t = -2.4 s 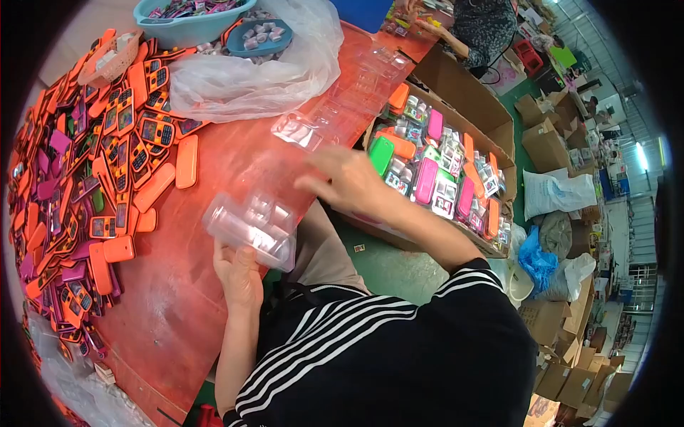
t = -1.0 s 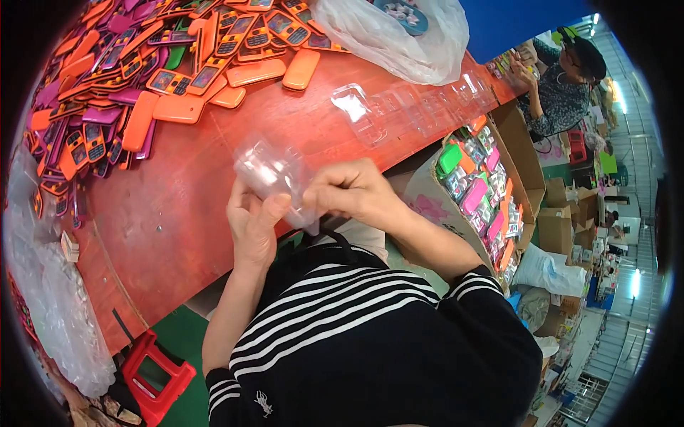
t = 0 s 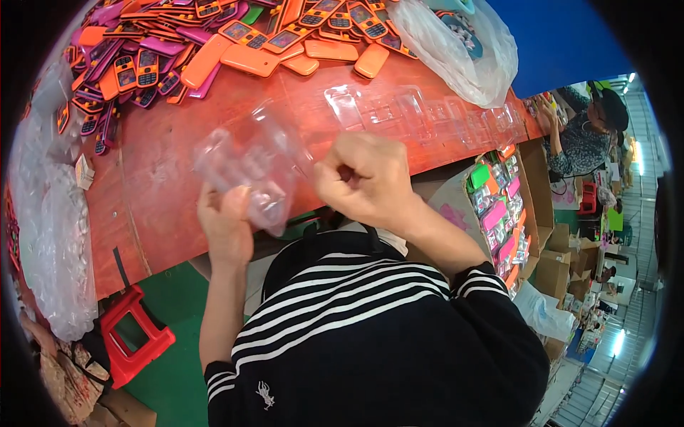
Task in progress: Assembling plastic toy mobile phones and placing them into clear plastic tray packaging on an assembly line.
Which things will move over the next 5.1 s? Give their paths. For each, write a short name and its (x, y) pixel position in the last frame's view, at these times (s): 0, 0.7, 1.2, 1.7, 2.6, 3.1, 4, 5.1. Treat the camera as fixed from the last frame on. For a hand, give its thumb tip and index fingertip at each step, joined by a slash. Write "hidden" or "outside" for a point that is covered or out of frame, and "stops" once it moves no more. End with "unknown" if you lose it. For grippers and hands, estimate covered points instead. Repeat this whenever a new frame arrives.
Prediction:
stack of clear plastic trays: (244, 181) (219, 199) (168, 246) (157, 239) (127, 273) (135, 312) (105, 271) (89, 257)
clear plastic tray: hidden hidden hidden hidden hidden (102, 246) (125, 205) (137, 202)
left hand: (239, 189)/(231, 157) (213, 226)/(206, 178) (148, 274)/(144, 231) (150, 279)/(139, 225) (124, 297)/(119, 255) (119, 330)/(109, 305) (79, 283)/(79, 267) (82, 238)/(72, 239)
right hand: (320, 163)/(336, 171) (243, 242)/(243, 235) (200, 200)/(216, 199) (173, 285)/(180, 276) (146, 306)/(151, 286) (109, 268)/(117, 264) (137, 232)/(118, 220) (153, 234)/(139, 221)

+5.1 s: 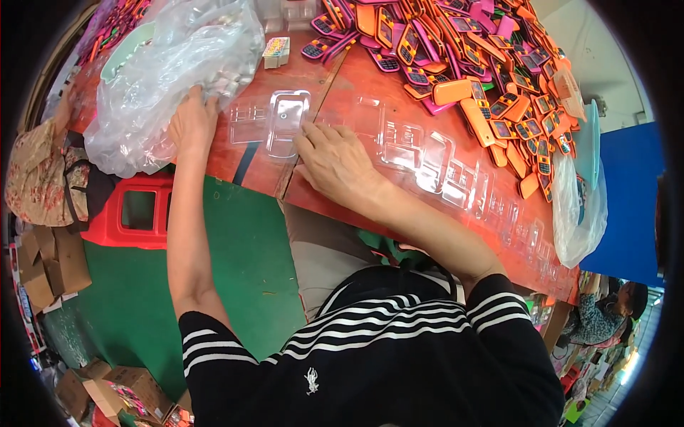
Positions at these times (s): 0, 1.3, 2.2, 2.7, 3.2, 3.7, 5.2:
stack of clear plastic trays: (198, 120) (228, 128) stops
orange toy phone: hidden hidden (271, 99) (213, 126) stops
orange toy phone: hidden hidden (138, 85) (180, 176) (264, 165) (322, 108) (296, 119)
orange toy phone: hidden hidden hidden hidden (241, 170) (220, 176) (367, 133)
left hand: (212, 98)/(197, 88) (387, 39)/(356, 12) (138, 89)/(141, 83) (182, 186)/(178, 173) (262, 173)/(257, 156) (207, 179)/(222, 175) (334, 185)/(340, 177)
right hand: (307, 167)/(307, 146) (401, 52)/(414, 61) (288, 100)/(284, 96) (233, 138)/(235, 136) (272, 136)/(276, 119) (333, 118)/(333, 99) (387, 109)/(388, 96)

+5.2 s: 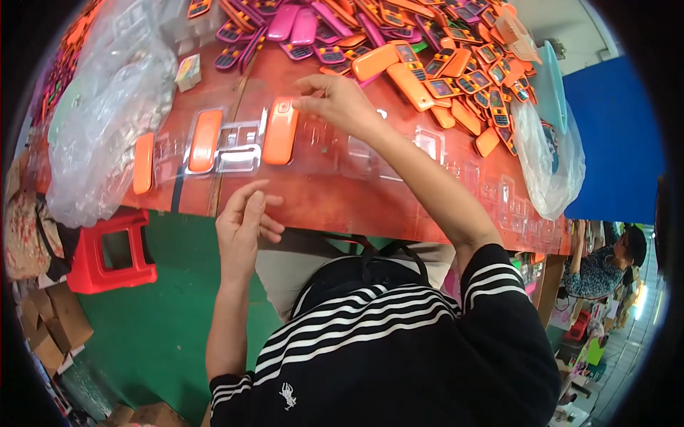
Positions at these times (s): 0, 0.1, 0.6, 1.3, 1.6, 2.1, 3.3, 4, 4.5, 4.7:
pink toy phone: hidden hidden hidden (409, 38) (426, 66) (439, 140) (357, 137) (355, 143) (357, 137) (348, 152)
pink toy phone: hidden hidden hidden (324, 24) (326, 26) (321, 22) (321, 122) (313, 123) (310, 120) (331, 111)
pink toy phone: hidden hidden hidden (295, 15) (302, 3) hidden (283, 118) (275, 125) (278, 128) (295, 120)
left hand: (254, 194)/(263, 182) (254, 190)/(264, 181) (328, 50)/(302, 47) (317, 16)/(307, 19) (327, 14)/(295, 14) outside (305, 118)/(288, 99) (296, 118)/(281, 106) (293, 120)/(287, 108) (312, 112)/(302, 99)
right hand: (300, 99)/(301, 85) (324, 93)/(325, 79) (372, 38)/(379, 38) (419, 39)/(401, 42) (432, 80)/(425, 69) (450, 111)/(448, 126) (348, 153)/(365, 115) (354, 145)/(357, 134) (373, 132)/(364, 128) (371, 144)/(358, 141)

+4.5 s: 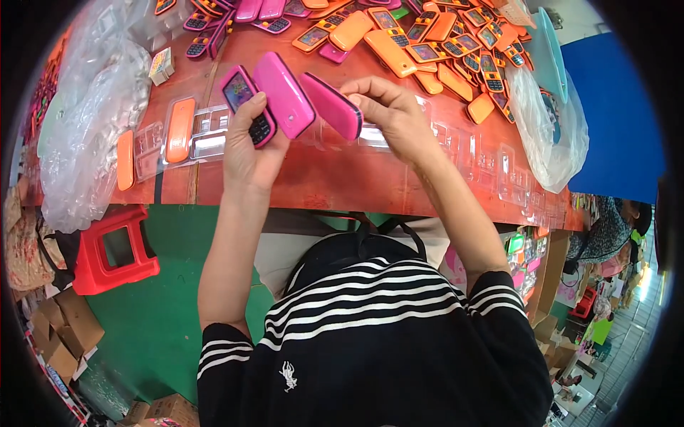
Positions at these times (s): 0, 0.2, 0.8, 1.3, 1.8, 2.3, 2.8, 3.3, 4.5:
pink toy phone: (332, 106) (322, 123) (327, 109) (334, 105) (342, 114) stops
pink toy phone: (283, 94) (303, 82) (298, 76) (264, 98) (307, 103) (439, 103) (426, 120) stops
pink toy phone: (249, 106) (265, 95) (260, 93) (226, 112) (265, 108) (344, 100) (367, 122) (441, 174) (474, 152)
left hand: (262, 96)/(257, 85) (280, 85)/(271, 74) (275, 77)/(265, 71) (247, 102)/(228, 87) (291, 102)/(265, 90) (355, 88)/(354, 81) (350, 102)/(374, 99) (447, 145)/(448, 172) (404, 27)/(400, 22)
right hand: (348, 99)/(340, 97) (346, 111)/(333, 110) (330, 130)/(325, 113) (343, 112)/(357, 103) (359, 105)/(369, 96) (464, 111)/(458, 96) (430, 133)/(435, 138) (461, 178)/(453, 159) (474, 73)/(470, 69)

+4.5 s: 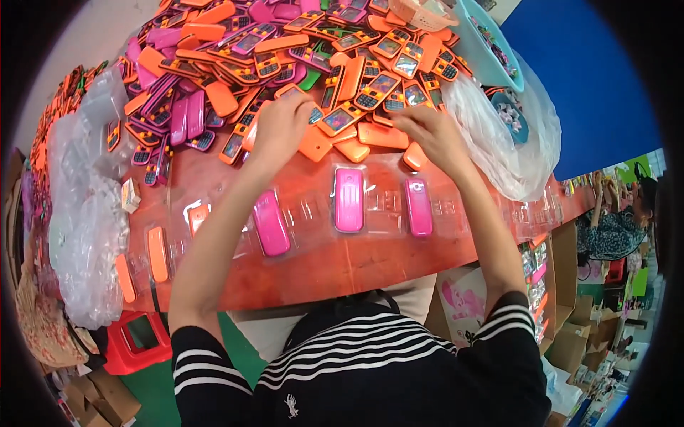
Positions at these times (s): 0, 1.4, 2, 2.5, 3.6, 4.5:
green toy phone: (309, 78) (282, 51) (270, 58) (271, 21) (269, 110) (438, 238)
green toy phone: hidden hidden hidden (327, 36) (291, 87) (447, 226)
green toy phone: hidden hidden hidden (339, 38) (333, 22) (491, 229)
left hand: (311, 103)/(310, 96) (284, 45)/(288, 43) (279, 47)/(284, 38) (299, 17)/(288, 22) (285, 92)/(288, 79) (455, 238)/(459, 217)
right hand: (397, 121)/(396, 115) (333, 52)/(333, 40) (323, 46)/(321, 41) (338, 17)/(326, 14) (345, 14)/(354, 11) (495, 222)/(497, 208)

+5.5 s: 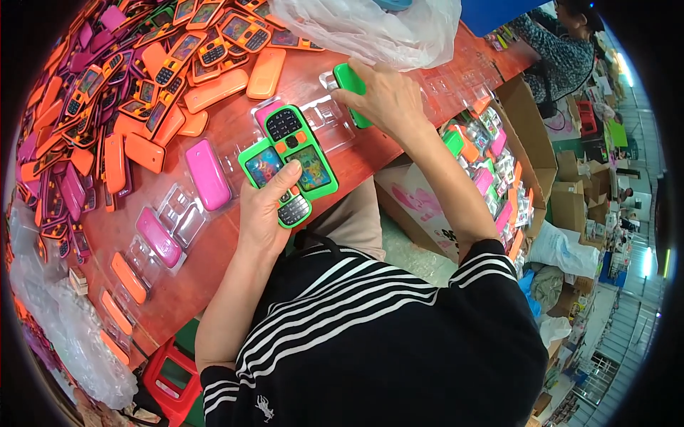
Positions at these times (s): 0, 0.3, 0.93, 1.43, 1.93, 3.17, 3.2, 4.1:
green toy phone: (275, 183) (271, 182) (262, 189) (264, 190) (325, 164) (408, 119) (415, 117) (461, 79)
green toy phone: (300, 152) (297, 151) (285, 153) (289, 157) (355, 143) (420, 91) stops
green toy phone: (353, 94) (349, 95) (373, 92) (351, 94) (355, 86) stops
left hand: (297, 163)/(294, 142) (293, 164)/(290, 142) (281, 167)/(278, 145) (284, 170)/(282, 148) (355, 149)/(351, 134) (372, 97)/(374, 95) (377, 96)/(364, 91) (253, 62)/(242, 56)
right hand: (336, 95)/(354, 63) (333, 99)/(349, 67) (398, 93)/(391, 88) (376, 101)/(386, 90) (385, 143)/(380, 121) (419, 144)/(422, 120) (429, 136)/(430, 118) (466, 108)/(464, 94)

